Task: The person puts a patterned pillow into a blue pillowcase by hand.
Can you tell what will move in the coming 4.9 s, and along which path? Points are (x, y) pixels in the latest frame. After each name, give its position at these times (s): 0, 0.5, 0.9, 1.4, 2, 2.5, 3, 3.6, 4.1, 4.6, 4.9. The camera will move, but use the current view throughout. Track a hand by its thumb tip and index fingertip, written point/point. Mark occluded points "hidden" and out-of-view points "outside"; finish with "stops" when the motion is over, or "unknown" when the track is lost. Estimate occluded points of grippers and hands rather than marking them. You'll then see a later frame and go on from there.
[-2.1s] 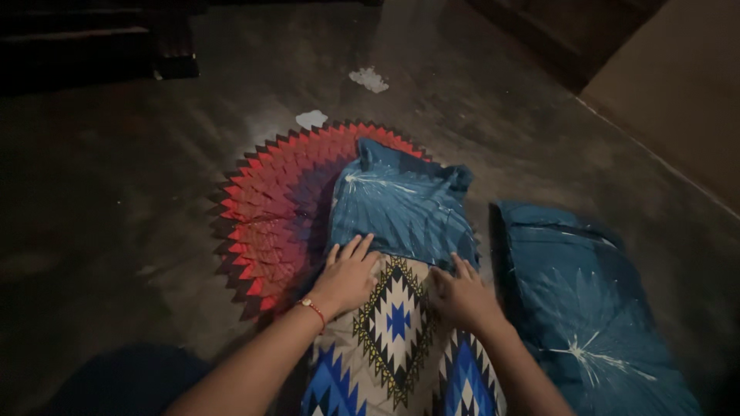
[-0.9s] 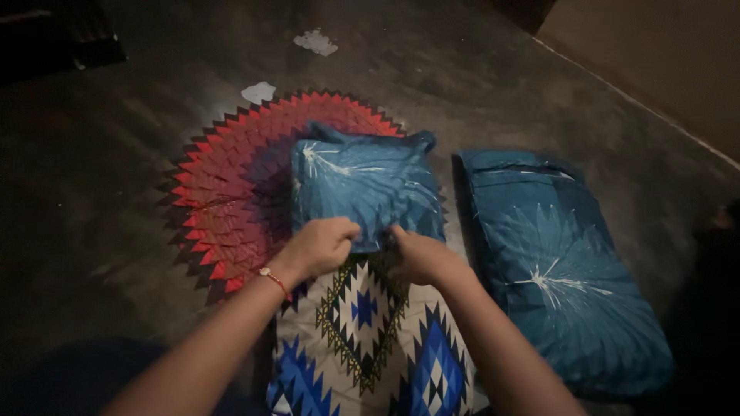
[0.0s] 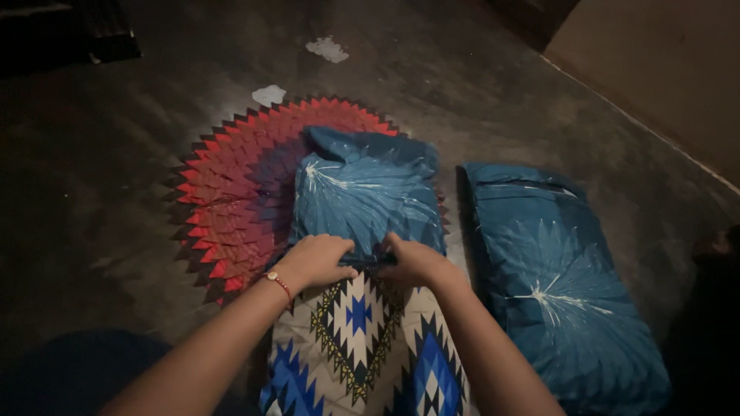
blue leaf-print pillowcase: (368, 199) (367, 206) (367, 201) (369, 203) (368, 211) (362, 214) (361, 215) (370, 216) (369, 209) (374, 215) (374, 216)
beige geometric-patterned pillow: (365, 327) (361, 333) (366, 328) (367, 329) (368, 333) (365, 335) (365, 338) (365, 339) (365, 333) (371, 348) (366, 353)
left hand: (356, 276)/(351, 251) (345, 278)/(346, 264) (350, 270)/(345, 260) (345, 284)/(345, 258) (312, 290)/(303, 280) (343, 314)/(345, 280) (345, 311)/(337, 281) (343, 314)/(338, 282) (358, 270)/(348, 263) (361, 303)/(358, 274) (366, 308)/(368, 276)
right hand: (379, 276)/(386, 247) (388, 286)/(392, 283) (383, 266)/(383, 257) (388, 287)/(390, 261) (397, 285)/(392, 262) (429, 274)/(423, 270) (437, 286)/(432, 264) (456, 302)/(446, 288) (429, 277)/(407, 263) (401, 297)/(410, 275) (398, 295)/(390, 287)

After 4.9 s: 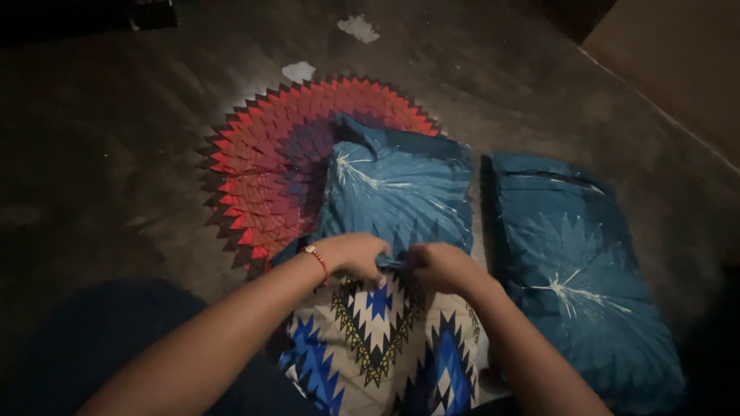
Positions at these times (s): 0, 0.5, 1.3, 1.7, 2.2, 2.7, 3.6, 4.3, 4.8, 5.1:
blue leaf-print pillowcase: (399, 194) (399, 192) (394, 201) (399, 202) (397, 207) stops
left hand: (386, 283)/(388, 253) (340, 269)/(344, 246) (371, 280)/(374, 262) (370, 287)/(369, 276) (369, 288)/(373, 279) (382, 270)/(384, 264) (377, 295)/(374, 284) (375, 290)/(371, 285) (295, 264)/(299, 249) (297, 248)/(299, 248)
right hand: (418, 273)/(410, 265) (422, 276)/(419, 252) (447, 264)/(442, 263) (458, 288)/(450, 276) (429, 309)/(428, 307) (431, 280)/(417, 272) (408, 291)/(400, 278) (449, 305)/(441, 289) (453, 300)/(455, 287) (453, 302)/(458, 289)

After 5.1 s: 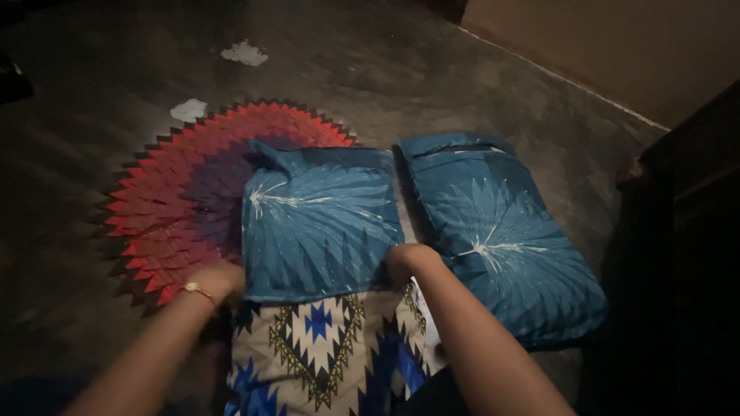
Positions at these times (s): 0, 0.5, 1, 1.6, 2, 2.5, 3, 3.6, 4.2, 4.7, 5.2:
blue leaf-print pillowcase: (323, 223) (315, 221) (351, 160) (344, 165) (322, 187) (319, 213) (289, 162) (287, 203) (280, 210) (283, 211) (283, 224)
beige geometric-patterned pillow: (325, 343) (322, 341) (360, 285) (287, 269) (320, 305) (303, 342) (312, 303) (316, 323) (315, 334) (311, 339) (316, 358)
left hand: (232, 290)/(236, 289) (247, 300)/(245, 297) (276, 248)/(272, 235) (262, 232)/(249, 200) (274, 312)/(261, 305) (282, 283)/(291, 270) (306, 213)/(308, 200) (261, 275)/(270, 266) (226, 310)/(218, 294) (264, 301)/(270, 260) (291, 334)/(287, 302)
right hand: (397, 298)/(400, 283) (367, 273)/(394, 259) (401, 176)/(428, 166) (254, 303)/(252, 241) (349, 248)/(362, 212) (308, 312)/(305, 292) (371, 187)/(364, 178) (351, 295)/(355, 270) (380, 252)/(376, 246) (374, 280)/(354, 240) (358, 305)/(333, 272)

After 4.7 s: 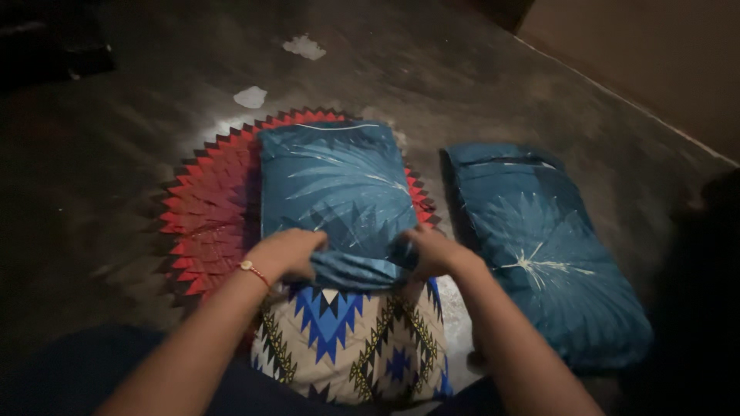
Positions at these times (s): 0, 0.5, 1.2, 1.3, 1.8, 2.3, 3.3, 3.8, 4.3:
blue leaf-print pillowcase: (336, 203) (336, 216) (338, 215) (339, 218) (337, 227) (338, 225) (348, 234) (342, 235) (342, 230)
beige geometric-patterned pillow: (349, 329) (353, 349) (351, 346) (351, 348) stops
left hand: (310, 286)/(318, 249) (333, 321)/(331, 290) (338, 306)/(343, 284) (318, 308)/(325, 275) (319, 309)/(308, 297) (322, 250)/(321, 250) (313, 260)/(301, 253) (306, 269)/(303, 265) (284, 246)/(267, 242)
right hand: (416, 282)/(399, 240) (398, 304)/(378, 268) (394, 307)/(375, 276) (403, 300)/(386, 266) (407, 279)/(396, 273) (378, 277)/(371, 263) (404, 283)/(397, 272) (409, 282)/(404, 278) (408, 262)/(421, 262)

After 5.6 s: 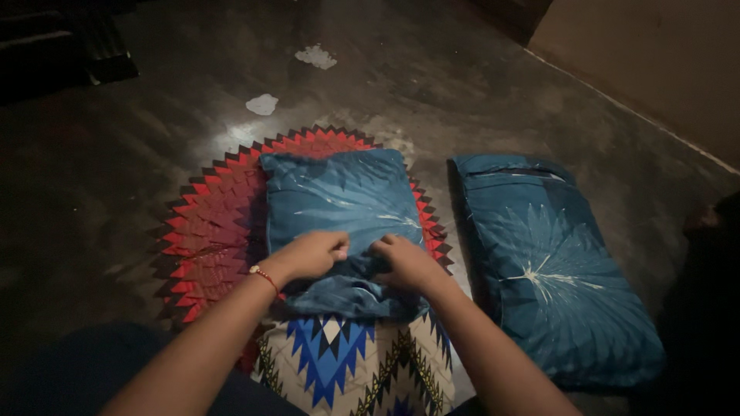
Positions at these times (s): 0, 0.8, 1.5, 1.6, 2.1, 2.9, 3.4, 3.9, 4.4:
blue leaf-print pillowcase: (343, 231) (346, 240) (345, 241) (345, 237) (342, 241) (351, 246) (349, 238) stops
left hand: (344, 256)/(340, 254) (309, 284)/(305, 277) (268, 296)/(268, 299) (270, 291)/(268, 287) (325, 294)/(322, 290) (283, 300)/(277, 290) (278, 259)/(269, 258) (276, 278)/(271, 279) (291, 291)/(281, 292)
right hand: (377, 281)/(370, 252) (407, 289)/(403, 282) (430, 289)/(427, 282) (429, 277)/(423, 277) (437, 305)/(434, 296) (436, 301)/(438, 301) (429, 267)/(436, 269) (430, 286)/(439, 294) (412, 263)/(418, 280)

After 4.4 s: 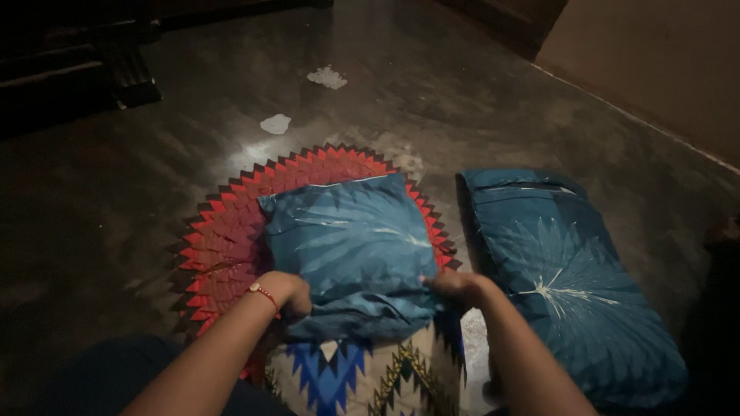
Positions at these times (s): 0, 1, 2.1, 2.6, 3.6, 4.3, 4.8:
blue leaf-print pillowcase: (351, 257) (370, 230) (327, 198) (340, 215) (350, 219) (362, 226) (365, 228)
beige geometric-patterned pillow: (363, 367) (343, 342) (331, 331) (334, 340) (339, 338) (338, 342) (343, 344)
left hand: (299, 309)/(289, 310) (313, 231)/(319, 214) (335, 242)/(332, 228) (320, 253)/(334, 240) (331, 281)/(333, 257) (300, 281)/(294, 256) (299, 280)/(294, 258)
right hand: (420, 279)/(427, 296) (425, 244)/(422, 227) (394, 260)/(395, 253) (371, 294)/(380, 260) (385, 273)/(386, 262) (395, 300)/(401, 271) (405, 300)/(407, 277)

